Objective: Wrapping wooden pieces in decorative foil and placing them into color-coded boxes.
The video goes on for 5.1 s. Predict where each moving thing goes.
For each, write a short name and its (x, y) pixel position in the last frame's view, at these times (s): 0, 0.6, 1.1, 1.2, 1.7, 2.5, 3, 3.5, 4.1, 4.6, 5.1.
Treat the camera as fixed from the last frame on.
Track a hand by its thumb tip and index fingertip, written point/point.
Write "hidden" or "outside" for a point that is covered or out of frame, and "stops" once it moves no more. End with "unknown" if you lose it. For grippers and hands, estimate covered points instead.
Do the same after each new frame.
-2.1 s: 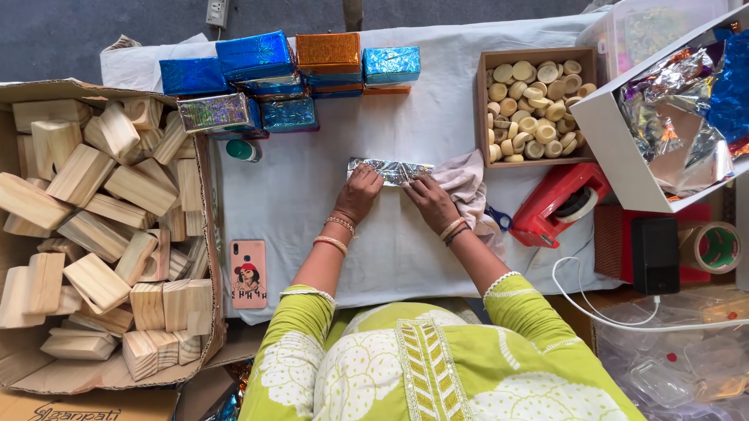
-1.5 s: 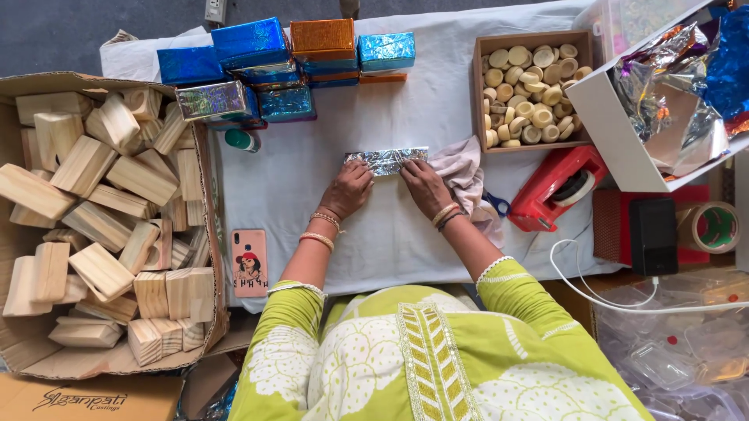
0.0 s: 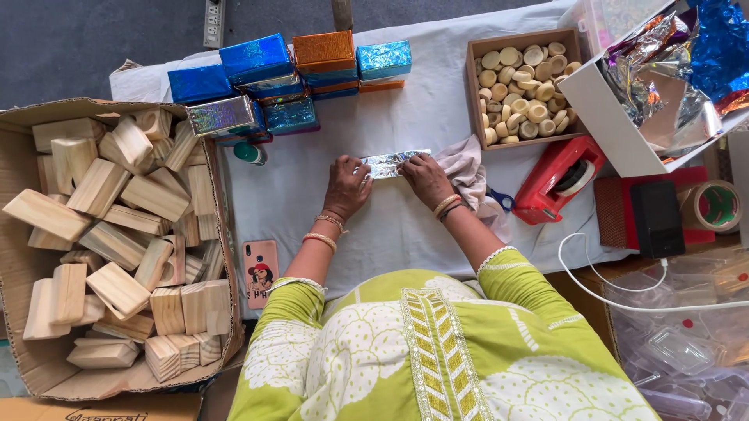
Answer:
left hand: (370, 180)/(368, 170) (369, 178)/(366, 168) (367, 178)/(364, 167) (367, 175)/(364, 169) (360, 174)/(361, 171) (385, 175)/(380, 164) (380, 177)/(376, 164) stops
right hand: (399, 171)/(402, 168) (401, 175)/(400, 164) (400, 175)/(399, 164) (399, 175)/(399, 164) (399, 170)/(402, 166) (398, 171)/(404, 166) (400, 176)/(403, 167) (410, 176)/(406, 165) (423, 163)/(428, 152) (421, 158)/(427, 151) (418, 157)/(427, 149)

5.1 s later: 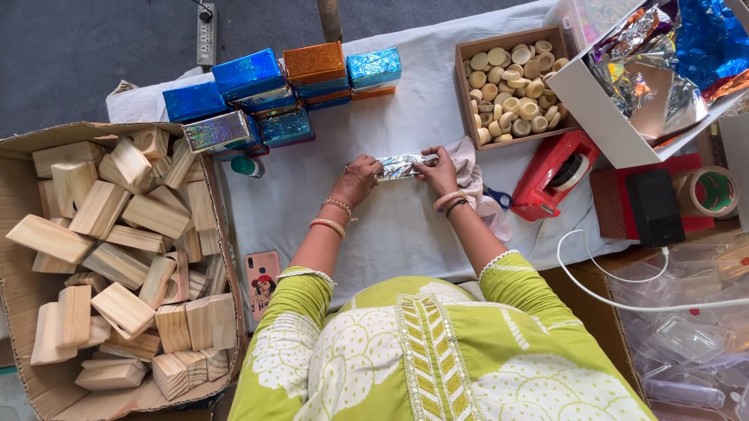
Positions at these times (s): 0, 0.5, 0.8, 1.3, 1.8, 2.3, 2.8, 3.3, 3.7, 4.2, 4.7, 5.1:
left hand: (375, 183)/(378, 173) (377, 183)/(379, 173) (378, 183)/(379, 173) (377, 183)/(378, 174) (378, 184)/(380, 170) (356, 174)/(349, 161) (362, 179)/(358, 158) (351, 167)/(351, 162) (354, 174)/(336, 164) (359, 175)/(359, 163) (351, 177)/(354, 176) (354, 183)/(359, 175)
right hand: (416, 161)/(424, 153) (414, 171)/(412, 161) (414, 169)/(413, 165) (418, 176)/(411, 169) (406, 175)/(409, 172) (411, 182)/(409, 175) (409, 179)/(407, 177) (411, 179)/(406, 176) (411, 179)/(407, 175) (411, 178)/(406, 175) (411, 178)/(406, 173) (410, 179)/(396, 169)

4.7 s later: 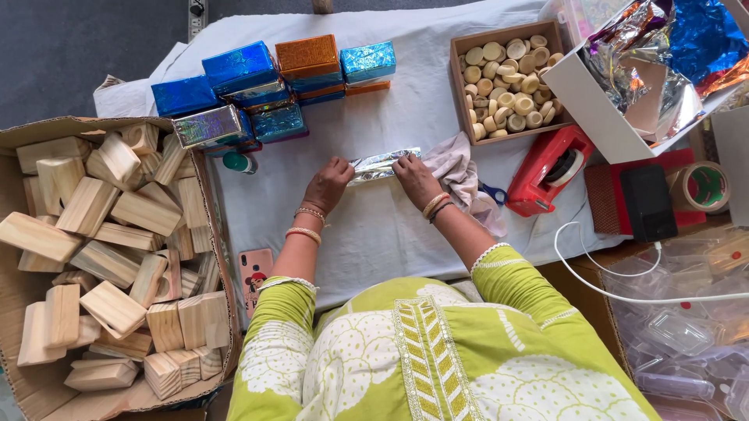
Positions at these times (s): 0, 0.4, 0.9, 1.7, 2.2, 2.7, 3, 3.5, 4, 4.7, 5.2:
left hand: (344, 173)/(346, 173) (347, 179)/(351, 172) (370, 170)/(369, 168) (361, 181)/(364, 179) (363, 185)/(366, 181) (366, 185)/(379, 170) (367, 185)/(380, 171) (366, 185)/(379, 171) (365, 185)/(385, 169) (359, 182)/(380, 168) (359, 181)/(381, 167)
right hand: (405, 174)/(399, 169) (403, 175)/(390, 166) (405, 174)/(392, 161) (394, 175)/(397, 172) (404, 180)/(396, 168) (404, 168)/(401, 162) (406, 160)/(411, 149) (409, 166)/(405, 160) (415, 173)/(407, 170) (525, 216)/(538, 207) (537, 197)/(541, 196)

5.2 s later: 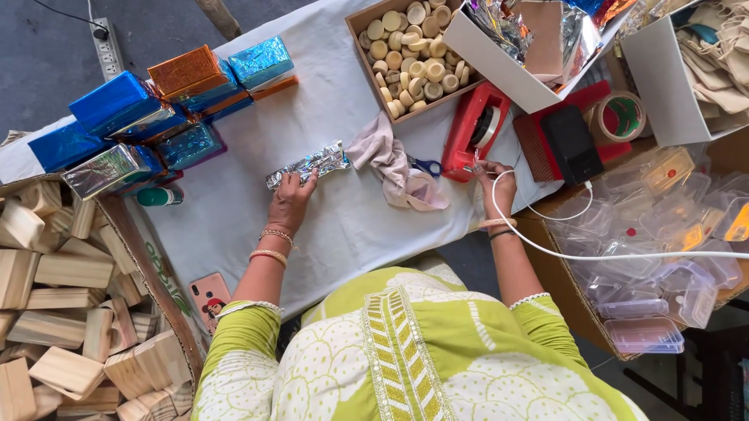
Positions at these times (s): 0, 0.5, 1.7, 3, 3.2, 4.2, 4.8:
left hand: (298, 189)/(316, 170) (298, 189)/(316, 170) (300, 190)/(317, 172) (303, 197)/(316, 179) (303, 197)/(315, 180) (303, 198)/(314, 178) (320, 192)/(304, 167)
right hand: (476, 165)/(480, 163) (475, 166)/(479, 167) (472, 178)/(475, 180) (325, 168)/(331, 168) (325, 171)/(331, 165) (341, 181)/(353, 161) (331, 179)/(334, 178)

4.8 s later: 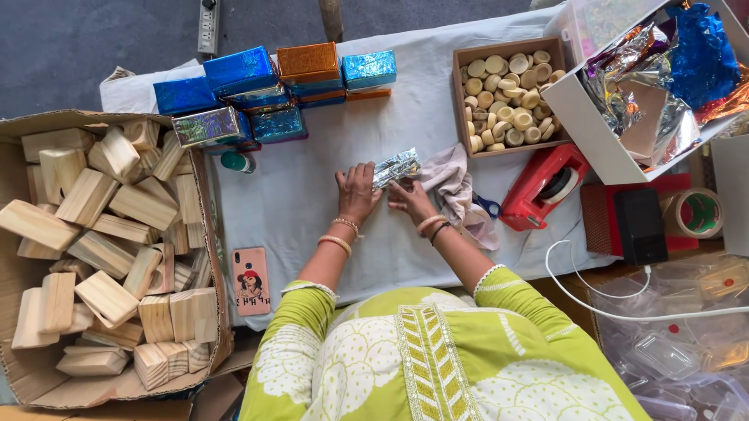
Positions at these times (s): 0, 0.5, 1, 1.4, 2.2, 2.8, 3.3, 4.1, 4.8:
left hand: (380, 192)/(374, 165) (396, 178)/(375, 145) (393, 170)/(391, 159) (387, 167)/(389, 159) (388, 162)/(389, 158) (392, 164)/(393, 159) (390, 162)/(387, 154) (387, 174)/(385, 169) (382, 183)/(386, 172)
right hand: (393, 183)/(394, 183) (394, 171)/(397, 148) (394, 181)/(396, 157) (400, 169)/(403, 154) (396, 171)/(403, 156) (405, 173)/(417, 160) (397, 170)/(402, 155) (392, 170)/(395, 153) (393, 163)/(388, 149)

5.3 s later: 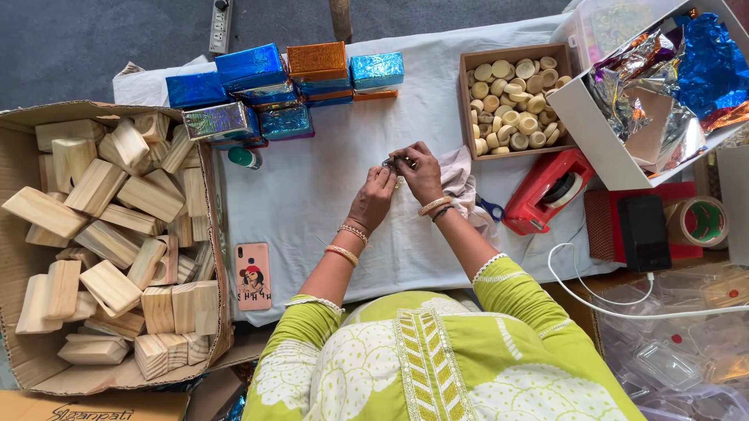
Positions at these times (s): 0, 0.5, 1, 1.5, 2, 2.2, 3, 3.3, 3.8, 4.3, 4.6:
right hand: (396, 160)/(393, 153) (393, 162)/(391, 154) (398, 170)/(395, 161) (401, 178)/(395, 164) (404, 177)/(399, 169) (408, 180)/(401, 169) (437, 197)/(433, 185) (494, 224)/(494, 216) (428, 196)/(423, 181) (410, 179)/(400, 169) (402, 171)/(401, 164)

